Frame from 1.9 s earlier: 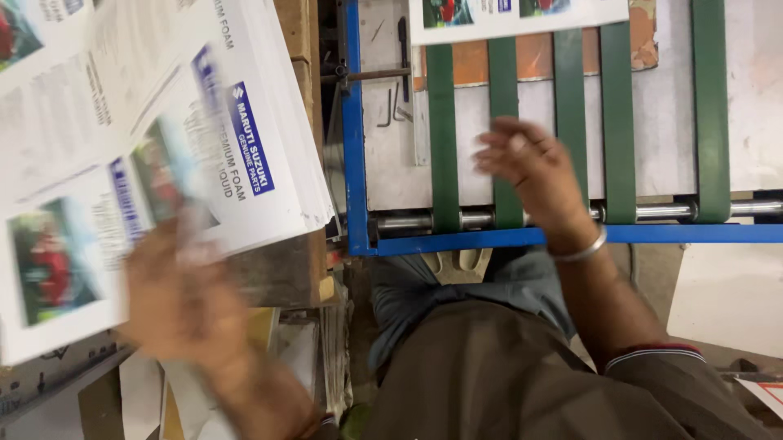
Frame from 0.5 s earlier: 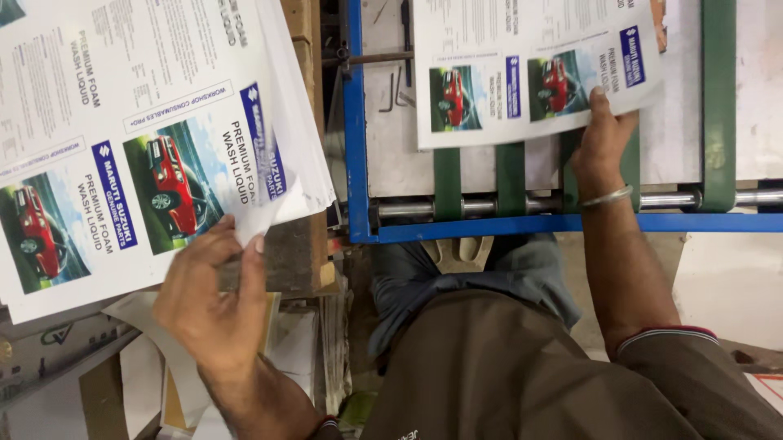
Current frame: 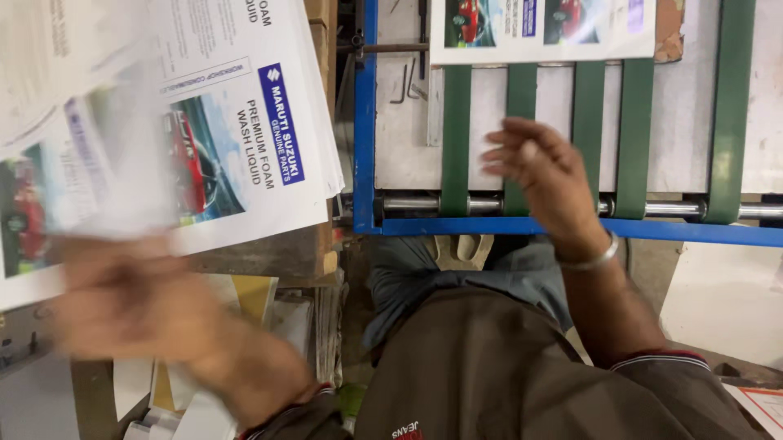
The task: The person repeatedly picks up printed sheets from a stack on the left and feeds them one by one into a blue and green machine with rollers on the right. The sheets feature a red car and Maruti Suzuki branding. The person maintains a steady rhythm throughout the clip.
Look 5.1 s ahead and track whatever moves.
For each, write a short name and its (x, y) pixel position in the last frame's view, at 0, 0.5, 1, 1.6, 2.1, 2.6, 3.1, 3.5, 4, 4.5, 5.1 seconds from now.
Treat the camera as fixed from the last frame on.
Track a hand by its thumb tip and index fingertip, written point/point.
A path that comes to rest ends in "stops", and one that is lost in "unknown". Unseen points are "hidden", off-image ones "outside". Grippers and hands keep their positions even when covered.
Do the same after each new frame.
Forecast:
printed red car sheet: (67, 110) (435, 94) (577, 91) (550, 61) (537, 51) hidden hidden hidden hidden hidden hidden
printed red car sheet: (232, 110) (232, 110) (232, 110) (158, 120) (153, 192) (501, 105) (552, 96) (546, 82) (490, 91) (490, 91) hidden
printed red car sheet: hidden hidden hidden hidden outside outside (165, 114) (166, 102) (102, 153) (384, 137) (555, 85)
printed red car sheet: hidden hidden hidden hidden hidden hidden hidden hidden (255, 132) (255, 132) (143, 115)
left hand: (238, 210)/(217, 203) (488, 384)/(512, 367) (386, 271)/(350, 265) (264, 240)/(247, 215) (318, 191)/(298, 144) (324, 204)/(314, 158) (290, 207)/(275, 178) (272, 206)/(269, 199) (175, 198)/(176, 193) (430, 235)/(411, 188) (252, 199)/(250, 186)
right hand: (520, 151)/(505, 126) (581, 121)/(588, 101) (656, 175)/(668, 151) (618, 112)/(625, 106) (522, 164)/(498, 132) (607, 113)/(617, 86) (627, 200)/(645, 175) (616, 157)/(634, 144) (574, 126)/(558, 123) (526, 129)/(530, 93) (631, 164)/(646, 140)

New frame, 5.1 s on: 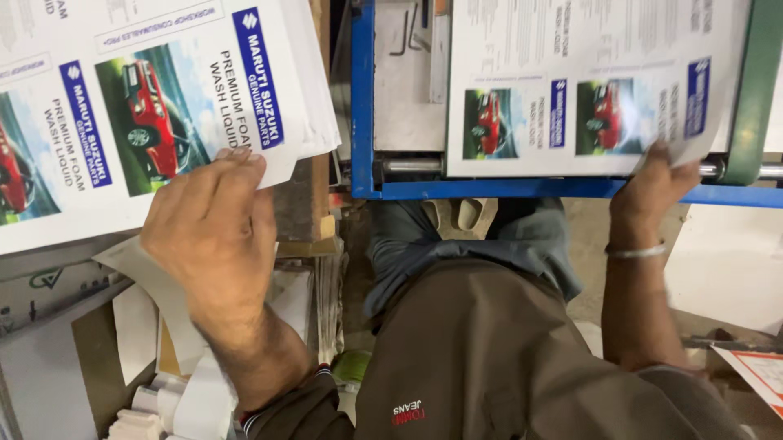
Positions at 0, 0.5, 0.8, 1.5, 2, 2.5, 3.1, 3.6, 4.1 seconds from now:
printed red car sheet: (587, 55) (557, 60) (543, 37) hidden hidden hidden hidden hidden hidden
printed red car sheet: (135, 79) (142, 66) (121, 96) (450, 90) (580, 67) (559, 81) (551, 41) hidden hidden
printed red car sheet: hidden hidden hidden (106, 135) (112, 85) (140, 45) (42, 101) (513, 82) (594, 56)
printed red car sheet: hidden hidden hidden hidden hidden hidden (208, 90) (208, 90) (130, 64)
left hand: (261, 178)/(259, 164) (262, 171)/(260, 158) (248, 184)/(243, 164) (404, 211)/(372, 167) (198, 125)/(182, 137) (238, 112)/(213, 102) (123, 113)/(96, 99) (414, 206)/(386, 148) (193, 109)/(170, 113)
right hand: (654, 144)/(672, 118) (620, 136)/(631, 125) (610, 106)/(600, 100) (580, 97)/(586, 66) (653, 146)/(667, 124) (630, 170)/(647, 155) (583, 112)/(568, 102) (619, 89)/(629, 54) (656, 132)/(676, 112)

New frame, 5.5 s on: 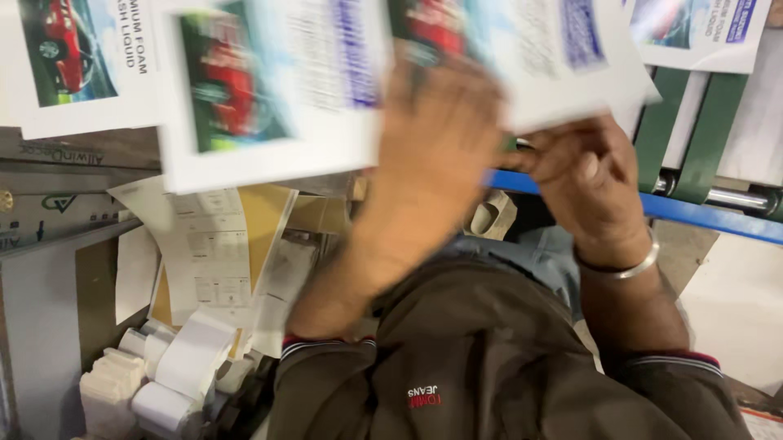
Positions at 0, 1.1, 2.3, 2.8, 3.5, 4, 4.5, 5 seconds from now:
printed red car sheet: (379, 61) (628, 90) (728, 16) hidden hidden hidden hidden hidden
printed red car sheet: (86, 55) outside (463, 21) (637, 51) (622, 77) (631, 56) (737, 16) hidden
printed red car sheet: hidden hidden outside outside outside outside (448, 13) (651, 73)
left hand: (479, 126)/(492, 85) (320, 46)/(295, 41) (543, 195)/(557, 142) (328, 95)/(317, 89) (315, 68)/(302, 39) (294, 65)/(293, 27) (527, 169)/(534, 109) (569, 250)/(568, 211)
right hand: (589, 132)/(575, 82) (668, 223)/(682, 205) (591, 125)/(587, 83) (709, 133)/(724, 114) (674, 210)/(681, 194) (682, 134)/(670, 125) (572, 135)/(572, 83) (698, 158)/(728, 135)

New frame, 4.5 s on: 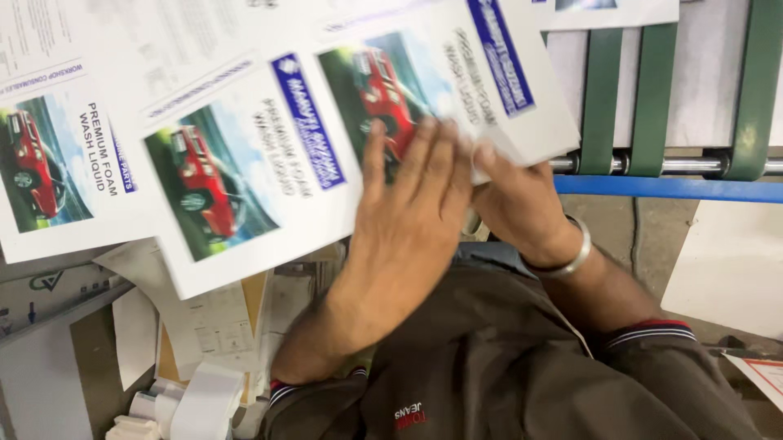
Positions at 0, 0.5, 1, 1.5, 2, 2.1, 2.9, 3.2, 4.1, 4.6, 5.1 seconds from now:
printed red car sheet: (324, 79) (571, 62) (549, 65) (552, 71) (616, 85) (623, 51) (639, 122) (600, 85) (552, 29) outside hidden
printed red car sheet: hidden hidden hidden (662, 133) (429, 55) (433, 16) hidden hidden hidden hidden hidden
printed red car sheet: (55, 122) (55, 122) (55, 122) (55, 122) (55, 122) (55, 122) (55, 122) (55, 122) (55, 122) (133, 77) (404, 24)
left hand: (452, 193)/(443, 137) (514, 259)/(503, 223) (533, 195)/(534, 174) (546, 157)/(526, 159) (599, 230)/(601, 221) (590, 209)/(596, 200) (565, 213)/(563, 209) (548, 216)/(551, 207) (368, 260)/(320, 229) (210, 245)/(203, 209) (450, 255)/(447, 200)
right hand: (493, 148)/(484, 97) (640, 129)/(664, 102) (615, 169)/(637, 143) (590, 145)/(593, 127) (611, 83)/(593, 68) (615, 75)/(592, 61) (645, 123)/(602, 106) (649, 100)/(594, 88) (575, 88)/(577, 70) outside (551, 79)/(552, 51)

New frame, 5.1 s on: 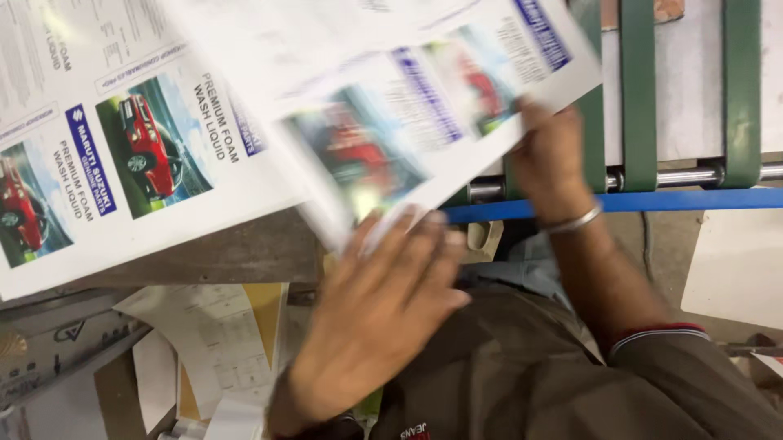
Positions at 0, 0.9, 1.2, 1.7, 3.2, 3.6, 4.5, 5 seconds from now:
printed red car sheet: (379, 67) (533, 49) (521, 44) hidden hidden hidden hidden hidden
printed red car sheet: (116, 128) (135, 128) (103, 137) (361, 97) (513, 63) (513, 63) hidden hidden
printed red car sheet: hidden hidden (240, 131) (240, 131) (80, 136) (305, 132) (524, 110) (522, 72)
printed red car sheet: hidden hidden hidden hidden (211, 122) (211, 122) (146, 115) (128, 125)
left hand: (440, 281)/(432, 228) (236, 234)/(232, 212) (175, 238)/(162, 205) (432, 272)/(407, 216) (160, 204)/(145, 177) (429, 262)/(409, 209) (217, 204)/(208, 204) (229, 193)/(208, 200)
right hand: (527, 101)/(526, 74) (590, 99)/(599, 83) (556, 90)/(545, 85) (514, 130)/(511, 104) (533, 162)/(521, 149) (482, 155)/(481, 116) (608, 215)/(620, 194) (595, 135)/(602, 119)

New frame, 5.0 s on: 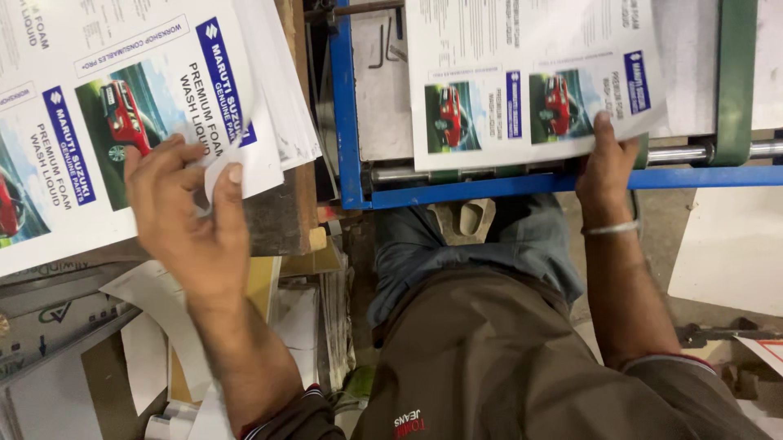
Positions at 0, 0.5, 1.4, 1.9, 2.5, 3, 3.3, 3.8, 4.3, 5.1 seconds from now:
printed red car sheet: (532, 49) (527, 30) hidden hidden hidden hidden hidden hidden hidden hidden
printed red car sheet: (116, 86) (166, 89) (555, 58) (523, 69) (533, 30) (533, 30) hidden hidden hidden hidden
printed red car sheet: hidden (12, 224) (111, 89) (109, 89) (100, 96) (293, 93) (465, 72) (549, 64) (535, 57) (587, 10)
printed red car sheet: hidden hidden hidden (237, 139) (237, 139) (237, 139) (237, 139) (113, 87) (122, 94) (326, 88)
left hand: (227, 166)/(204, 173) (291, 190)/(284, 150) (178, 181)/(159, 196) (181, 187)/(160, 199) (206, 186)/(171, 155) (436, 216)/(432, 161) (300, 225)/(264, 192) (205, 194)/(182, 192) (228, 192)/(207, 168) (467, 244)/(452, 191)
right hand: (605, 117)/(613, 101) (508, 159)/(491, 121) (646, 141)/(653, 123) (616, 180)/(616, 166) (565, 137)/(555, 127) (472, 152)/(456, 112) (597, 96)/(602, 75) (635, 168)/(640, 151) (621, 132)/(637, 123) (489, 142)/(490, 99)

